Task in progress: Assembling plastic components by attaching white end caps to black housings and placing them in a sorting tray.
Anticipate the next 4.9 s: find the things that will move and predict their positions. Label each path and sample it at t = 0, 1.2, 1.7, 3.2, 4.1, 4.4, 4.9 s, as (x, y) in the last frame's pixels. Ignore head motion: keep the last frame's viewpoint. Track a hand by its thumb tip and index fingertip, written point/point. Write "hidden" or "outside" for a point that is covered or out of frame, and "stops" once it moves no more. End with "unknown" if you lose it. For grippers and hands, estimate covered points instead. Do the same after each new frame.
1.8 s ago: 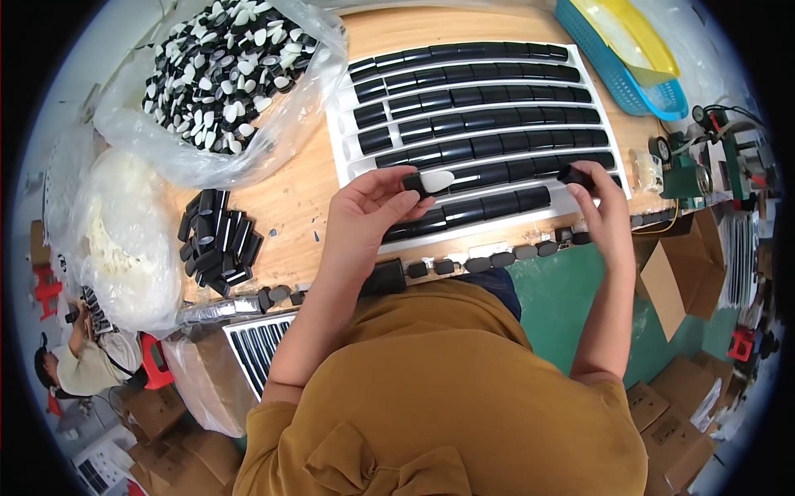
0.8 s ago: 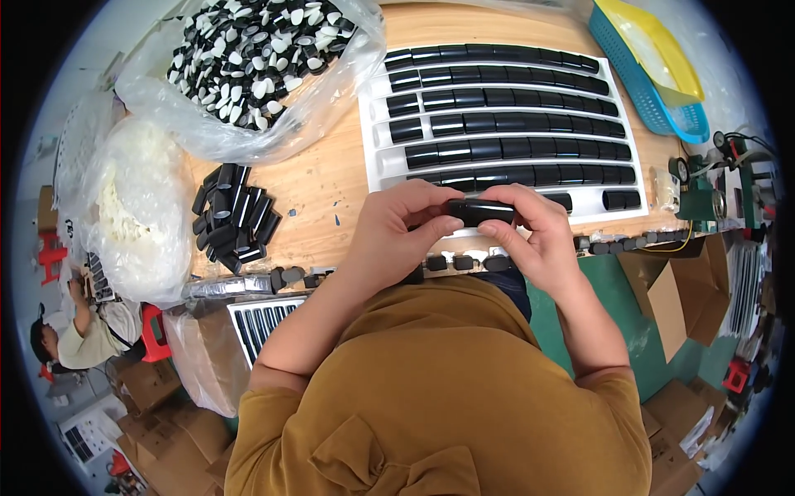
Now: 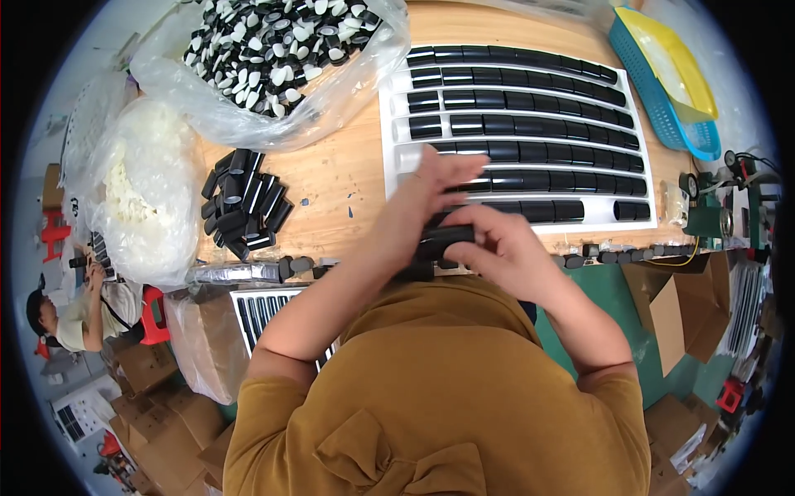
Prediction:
black plastic housing: (452, 236) (597, 211) (587, 210) stops
black plastic housing: (625, 211) hidden (627, 210) (564, 197) (503, 221) (580, 181) (621, 217)
white-tipped black end cap: hidden hidden (347, 120) (501, 193) (471, 217) hidden hidden
left hand: (416, 140)/(476, 161) (265, 100)/(263, 94) (344, 105)/(340, 97) (480, 206)/(482, 175) (471, 231)/(476, 202) (360, 120)/(361, 110) (266, 112)/(258, 113)
right hand: (457, 247)/(452, 227) (605, 213)/(611, 207) (625, 212)/(639, 213) (561, 200)/(558, 185) (500, 228)/(497, 209) (578, 193)/(581, 176) (624, 217)/(635, 221)

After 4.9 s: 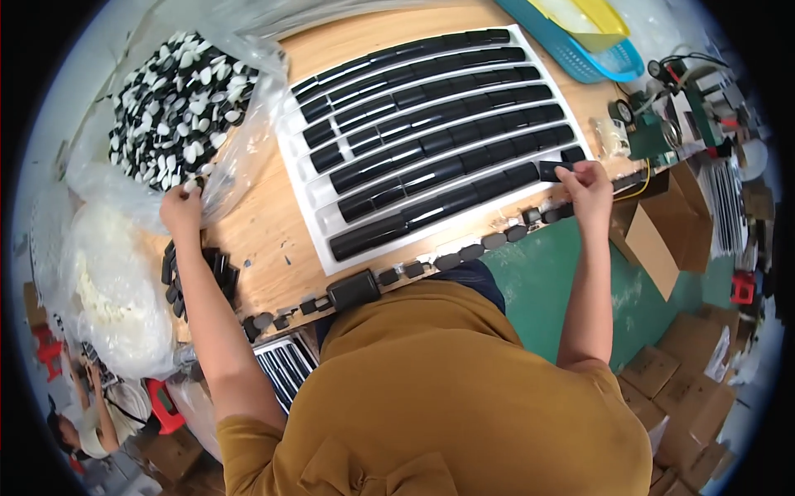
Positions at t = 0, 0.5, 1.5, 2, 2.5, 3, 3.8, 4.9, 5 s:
black plastic housing: (574, 155) (573, 158) (477, 173) (421, 208) (417, 216) (549, 143) (575, 156) (558, 163) (558, 163)
white-tipped black end cap: (191, 186) (215, 173) (398, 198) (391, 215) (392, 223) hidden hidden hidden hidden
white-tipped black end cap: hidden hidden hidden hidden hidden hidden (185, 165) (306, 222) (304, 222)
left hand: (194, 189)/(187, 191) (216, 176)/(213, 170) (384, 220)/(381, 186) (395, 233)/(392, 199) (398, 239)/(399, 203) (207, 171)/(199, 167) (190, 162)/(190, 158) (300, 236)/(298, 213) (299, 236)/(295, 214)
right hand: (559, 169)/(573, 169) (577, 158)/(584, 150) (483, 180)/(481, 157) (434, 216)/(426, 190) (426, 226)/(421, 201) (558, 149)/(568, 129) (576, 160)/(584, 153) (374, 202)/(363, 185) (374, 187)/(363, 174)

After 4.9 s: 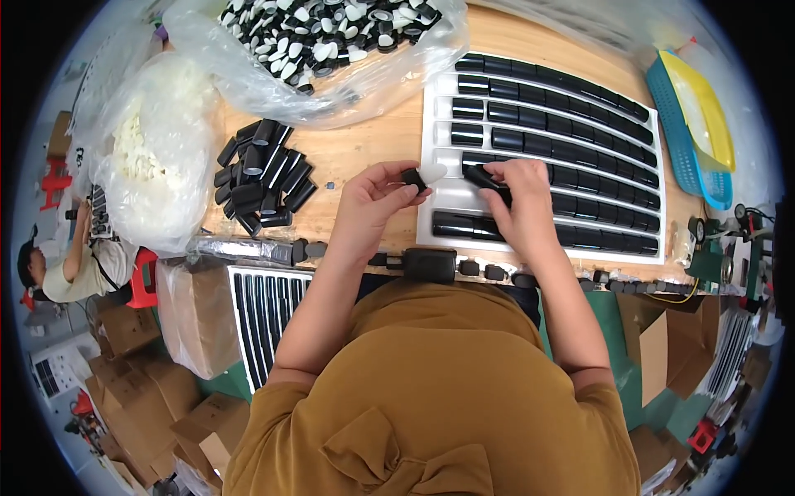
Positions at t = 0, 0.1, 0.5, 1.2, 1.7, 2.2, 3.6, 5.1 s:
black plastic housing: (484, 179) (489, 176) (486, 190) (470, 201) (456, 190) (464, 194) stops
black plastic housing: hidden hidden hidden hidden hidden (525, 192) (492, 207) (501, 195)
white-tipped black end cap: (422, 177) (422, 177) (439, 186) (439, 202) hidden hidden hidden hidden
white-tipped black end cap: hidden hidden hidden hidden hidden (304, 82) (461, 204) hidden
left hand: (413, 187)/(416, 165) (412, 188)/(414, 165) (424, 199)/(426, 172) (440, 217)/(449, 190) (295, 72)/(293, 70) (302, 90)/(294, 86) (464, 215)/(470, 195) (298, 87)/(285, 79)
right hand: (490, 194)/(492, 174) (501, 182)/(500, 166) (494, 198)/(485, 181) (475, 209)/(468, 192) (466, 193)/(477, 181) (515, 187)/(514, 170) (501, 223)/(499, 196) (507, 200)/(522, 197)

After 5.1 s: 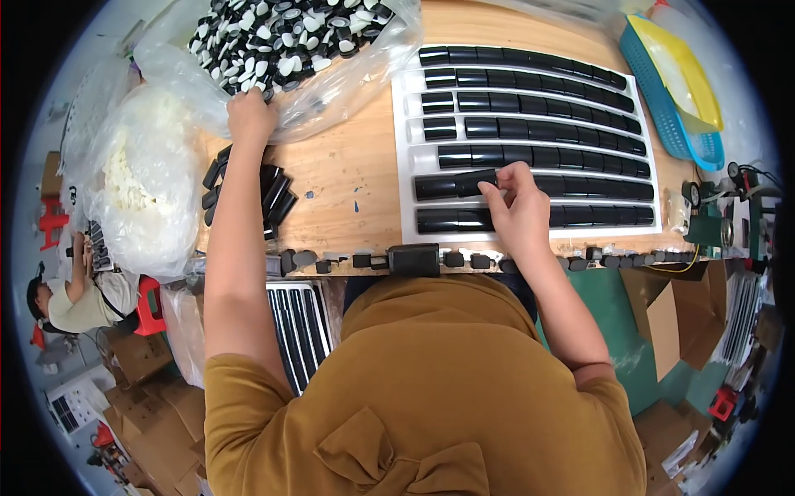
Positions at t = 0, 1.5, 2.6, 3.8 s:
black plastic housing: hidden (524, 185) (544, 166) (484, 201)
white-tipped black end cap: hidden (335, 132) (452, 179) (454, 202)
left hand: (270, 103)/(257, 96) (328, 133)/(320, 138) (442, 192)/(446, 164) (459, 218)/(466, 190)
right hand: (484, 187)/(500, 181) (531, 193)/(529, 173) (542, 172)/(546, 142) (488, 213)/(482, 187)

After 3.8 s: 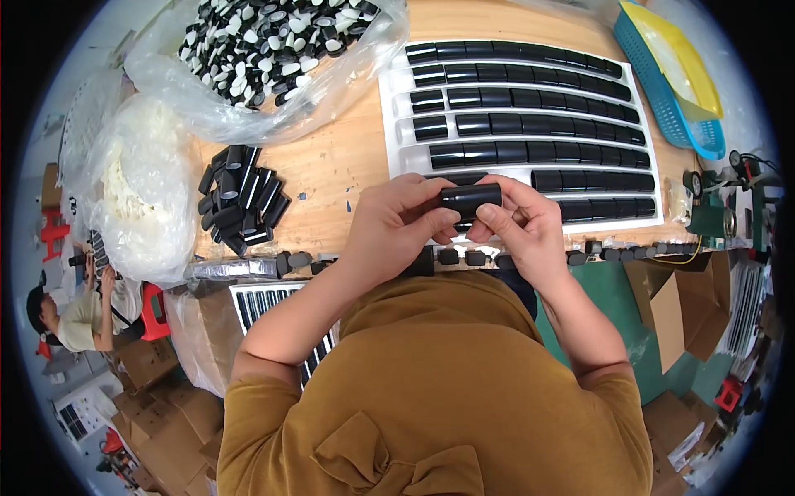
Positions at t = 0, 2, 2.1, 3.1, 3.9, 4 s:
black plastic housing: (476, 200) (512, 186) stops
black plastic housing: (545, 181) (545, 185) (546, 185) (501, 198) (536, 169) (550, 166)
white-tipped black end cap: hidden (435, 150) (428, 144) (470, 194) hidden hidden
left hand: (452, 217)/(458, 188) (423, 168)/(420, 145) (416, 163)/(412, 142) (469, 207)/(474, 180) (374, 112)/(375, 99) (333, 94)/(332, 85)
right hand: (481, 211)/(475, 184) (553, 195)/(558, 172) (553, 195)/(559, 172) (503, 210)/(502, 189) (529, 183)/(527, 163) (545, 180)/(544, 161)

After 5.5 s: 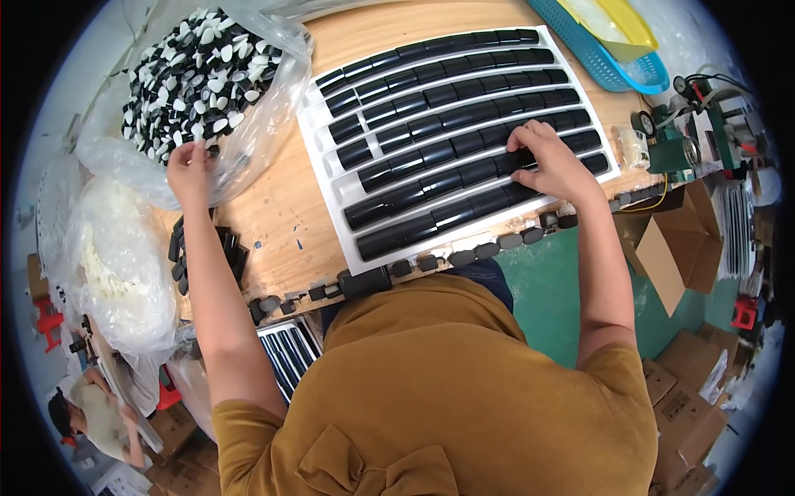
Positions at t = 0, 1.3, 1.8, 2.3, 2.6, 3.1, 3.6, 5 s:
black plastic housing: (514, 160) (402, 215) (395, 225) (172, 245) hidden hidden hidden hidden
black plastic housing: hidden (520, 159) (520, 159) (526, 157) (530, 156) (535, 159) (535, 160) (437, 206)
white-tipped black end cap: (209, 150) (378, 219) (377, 228) hidden hidden hidden hidden hidden
white-tipped black end cap: hidden hidden hidden hidden hidden hidden (189, 159) (409, 213)
left hand: (202, 142)/(199, 144) (376, 229)/(379, 202) (379, 240)/(385, 211) (176, 251)/(169, 247) (172, 225)/(165, 222) (227, 139)/(213, 146) (197, 151)/(183, 154) (414, 224)/(417, 200)
right hand: (523, 173)/(518, 148) (418, 221)/(412, 200) (406, 233)/(404, 211) (533, 163)/(528, 144) (543, 164)/(538, 143) (548, 167)/(543, 145) (542, 172)/(539, 149) (454, 217)/(447, 189)

